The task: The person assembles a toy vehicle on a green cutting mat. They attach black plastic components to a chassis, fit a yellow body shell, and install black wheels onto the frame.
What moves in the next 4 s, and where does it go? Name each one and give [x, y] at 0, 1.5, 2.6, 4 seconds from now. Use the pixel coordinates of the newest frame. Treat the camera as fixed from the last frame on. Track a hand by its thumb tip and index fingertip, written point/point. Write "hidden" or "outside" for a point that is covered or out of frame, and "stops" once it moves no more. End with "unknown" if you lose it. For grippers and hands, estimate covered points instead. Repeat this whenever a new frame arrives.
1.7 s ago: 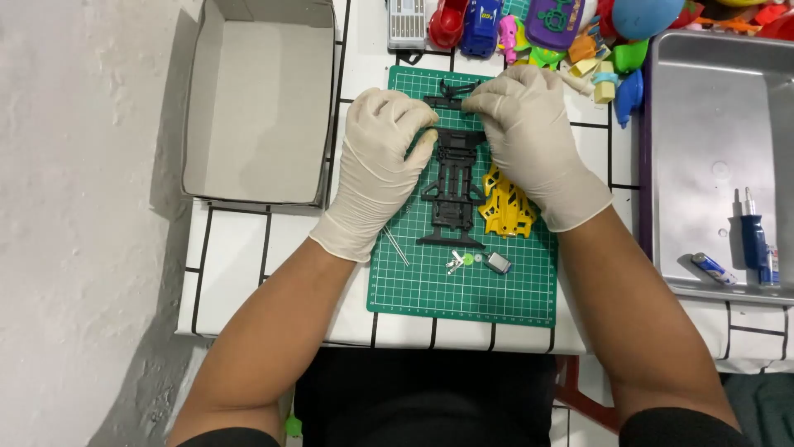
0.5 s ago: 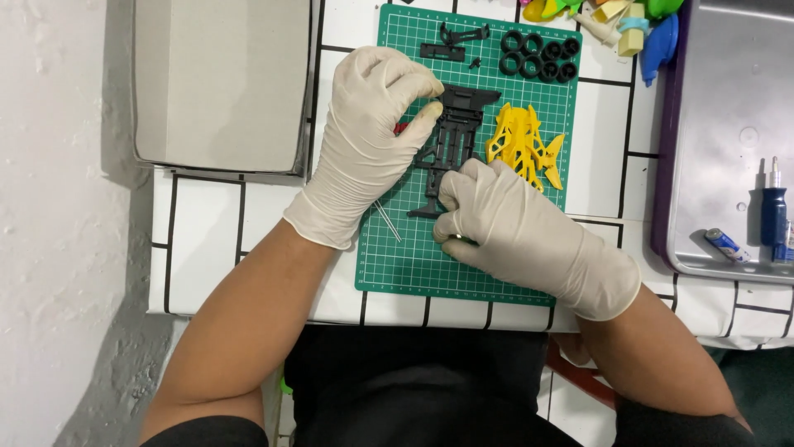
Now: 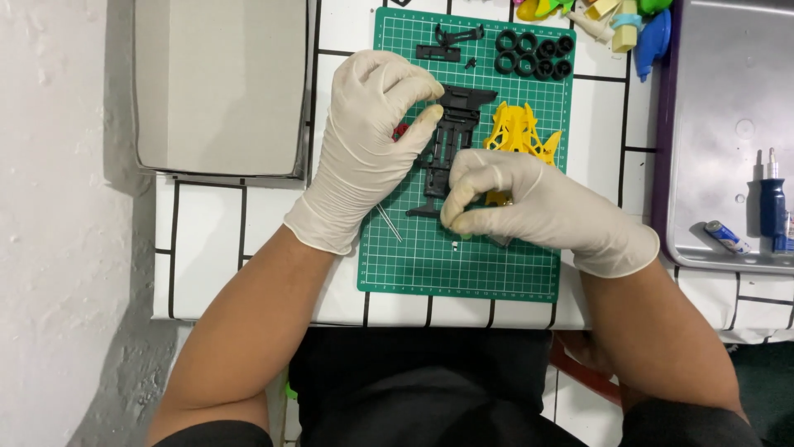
small metal contact strip: [448, 230] [474, 122] [449, 117] [451, 121]
left hand: [439, 102]/[439, 94] [470, 121]/[467, 112] [449, 141]/[439, 103] [450, 139]/[434, 111]
right hand: [451, 226]/[446, 225] [485, 125]/[489, 124] [463, 117]/[464, 121] [463, 120]/[468, 124]

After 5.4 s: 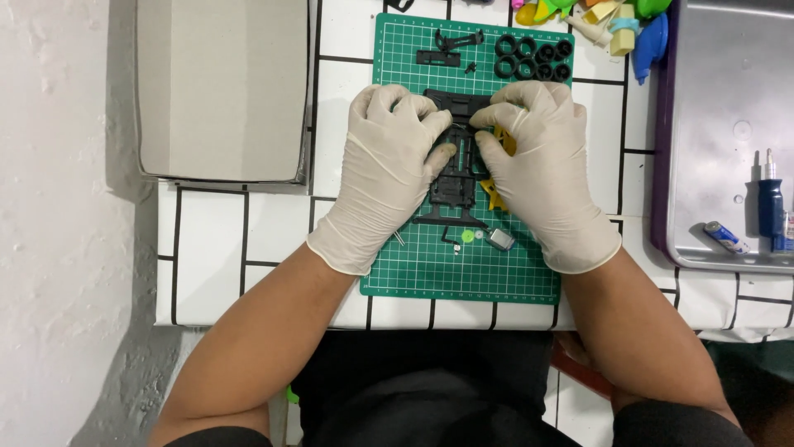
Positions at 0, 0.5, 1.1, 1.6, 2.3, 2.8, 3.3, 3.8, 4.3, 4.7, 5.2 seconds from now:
tiny black plastic switch piece: [470, 67] [470, 67] [470, 67] [470, 67] [468, 79] [456, 112] [454, 106] [453, 100] [451, 94] [459, 102] hidden
left hand: [450, 142]/[441, 126] [454, 144]/[443, 123] [450, 142]/[440, 125] [452, 146]/[442, 121] [451, 110]/[441, 90] [449, 100]/[449, 107] [413, 103]/[416, 101] [407, 152]/[411, 140] [438, 91]/[442, 80] [448, 101]/[454, 92] [451, 146]/[433, 59]
right hand: [483, 133]/[475, 124] [471, 127]/[467, 120] [462, 129]/[467, 121] [485, 111]/[479, 107] [467, 81]/[475, 81] [461, 118]/[458, 114] [477, 101]/[471, 90] [490, 86]/[481, 81] [459, 118]/[471, 97] [465, 105]/[469, 97] [480, 113]/[476, 114]

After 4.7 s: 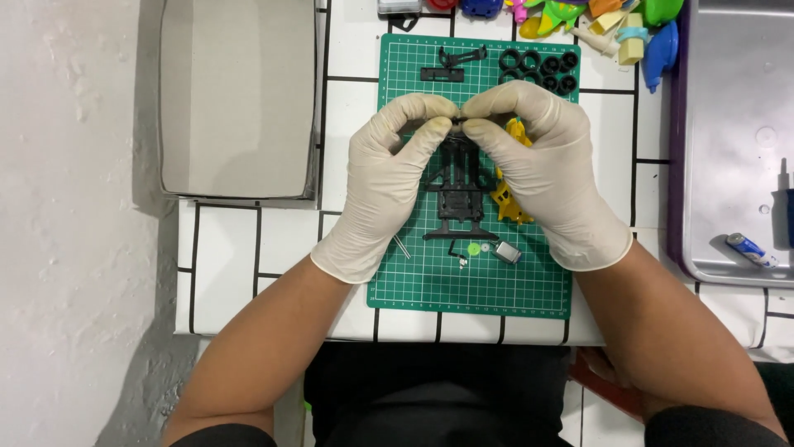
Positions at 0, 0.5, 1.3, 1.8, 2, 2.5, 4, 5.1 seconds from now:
left hand: [446, 120]/[452, 111] [456, 160]/[435, 77] [464, 160]/[460, 83] [462, 162]/[463, 86] [461, 161]/[462, 89] [461, 163]/[452, 109] [426, 162]/[427, 150] [435, 167]/[430, 148]
right hand: [464, 123]/[467, 115] [483, 128]/[479, 129] [484, 133]/[481, 134] [477, 133]/[478, 138] [473, 133]/[475, 139] [479, 145]/[473, 133] [468, 149]/[467, 136] [469, 148]/[468, 135]

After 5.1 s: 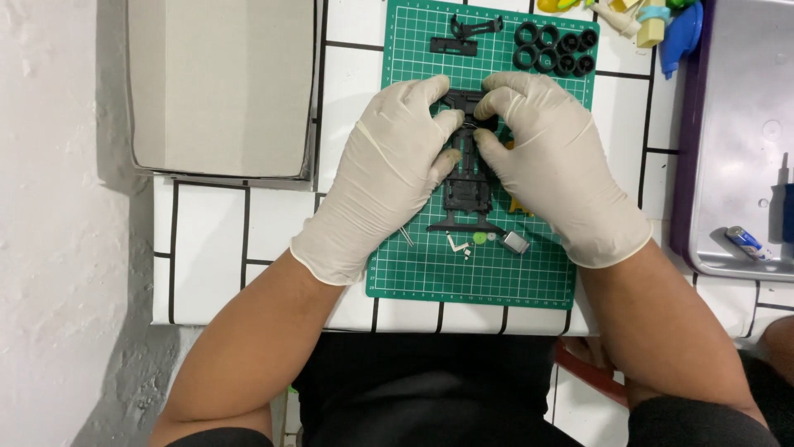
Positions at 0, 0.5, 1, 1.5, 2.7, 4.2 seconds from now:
flat black plastic cover plate: [453, 46] [453, 46] [468, 47] [551, 38] [483, 113] [478, 113]
left hand: [445, 149]/[441, 128] [442, 82]/[444, 70] [456, 40]/[449, 46] [533, 55]/[543, 43] [465, 113]/[470, 107] [467, 121]/[466, 105]
right hand: [483, 130]/[483, 116] [531, 78]/[526, 61] [550, 74]/[551, 56] [542, 73]/[575, 38] [506, 119]/[498, 98] [501, 119]/[492, 101]

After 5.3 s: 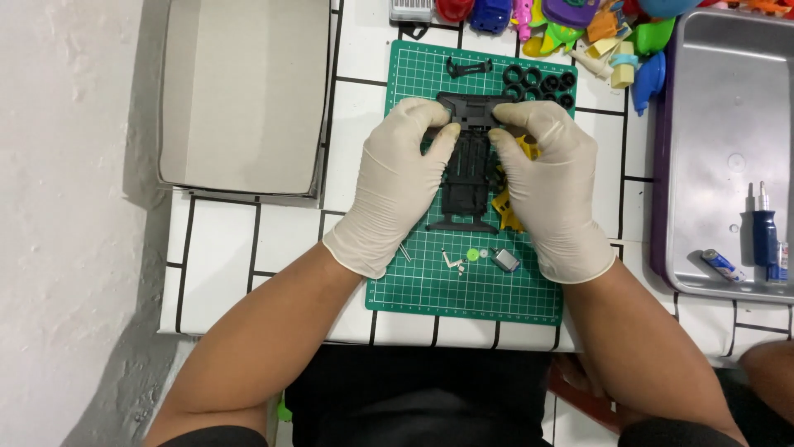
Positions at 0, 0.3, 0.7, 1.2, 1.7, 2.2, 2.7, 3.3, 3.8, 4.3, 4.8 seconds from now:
black toy car chassis: [469, 165] [464, 152] [472, 146] [476, 148] [482, 150] [484, 154] stops
flat black plastic cover plate: [473, 117] [476, 106] [483, 106] [487, 122] [491, 135] [491, 139] [490, 141] [489, 143] [483, 141] stops
left hand: [454, 123]/[451, 124] [457, 113]/[448, 104] [461, 113]/[453, 93] [470, 130]/[462, 108] [485, 142]/[471, 108] [485, 146]/[473, 113] [488, 147]/[467, 108] [479, 139]/[472, 112] [471, 130]/[473, 113] [473, 127]/[474, 105] [472, 124]/[471, 105]
right hand: [495, 130]/[498, 109] [494, 125]/[507, 104] [495, 123]/[519, 103] [504, 132]/[525, 115] [505, 142]/[533, 125] [506, 146]/[534, 133] [507, 147]/[531, 138] [507, 152]/[528, 144] [501, 158]/[528, 140] [504, 149]/[517, 131] [503, 150]/[511, 136]

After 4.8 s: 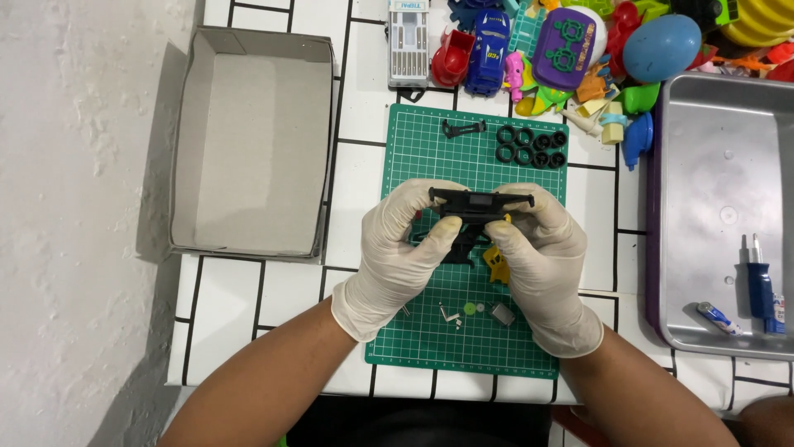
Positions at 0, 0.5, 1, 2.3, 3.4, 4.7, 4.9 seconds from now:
black toy car chassis: [470, 230] [467, 219] [470, 213] [465, 235] [457, 240] [433, 192] [433, 192]
flat black plastic cover plate: [474, 212] [474, 193] [478, 180] [471, 196] [462, 192] hidden hidden
left hand: [461, 208]/[460, 191] [453, 194]/[449, 182] [459, 194]/[457, 163] [470, 202]/[464, 177] [462, 199]/[459, 178] [412, 166]/[403, 143] [412, 167]/[403, 143]
right hand: [493, 223]/[501, 208] [496, 207]/[501, 191] [493, 197]/[505, 177] [477, 207]/[482, 180] [464, 191]/[461, 178] [482, 270]/[481, 257] [475, 264]/[477, 255]

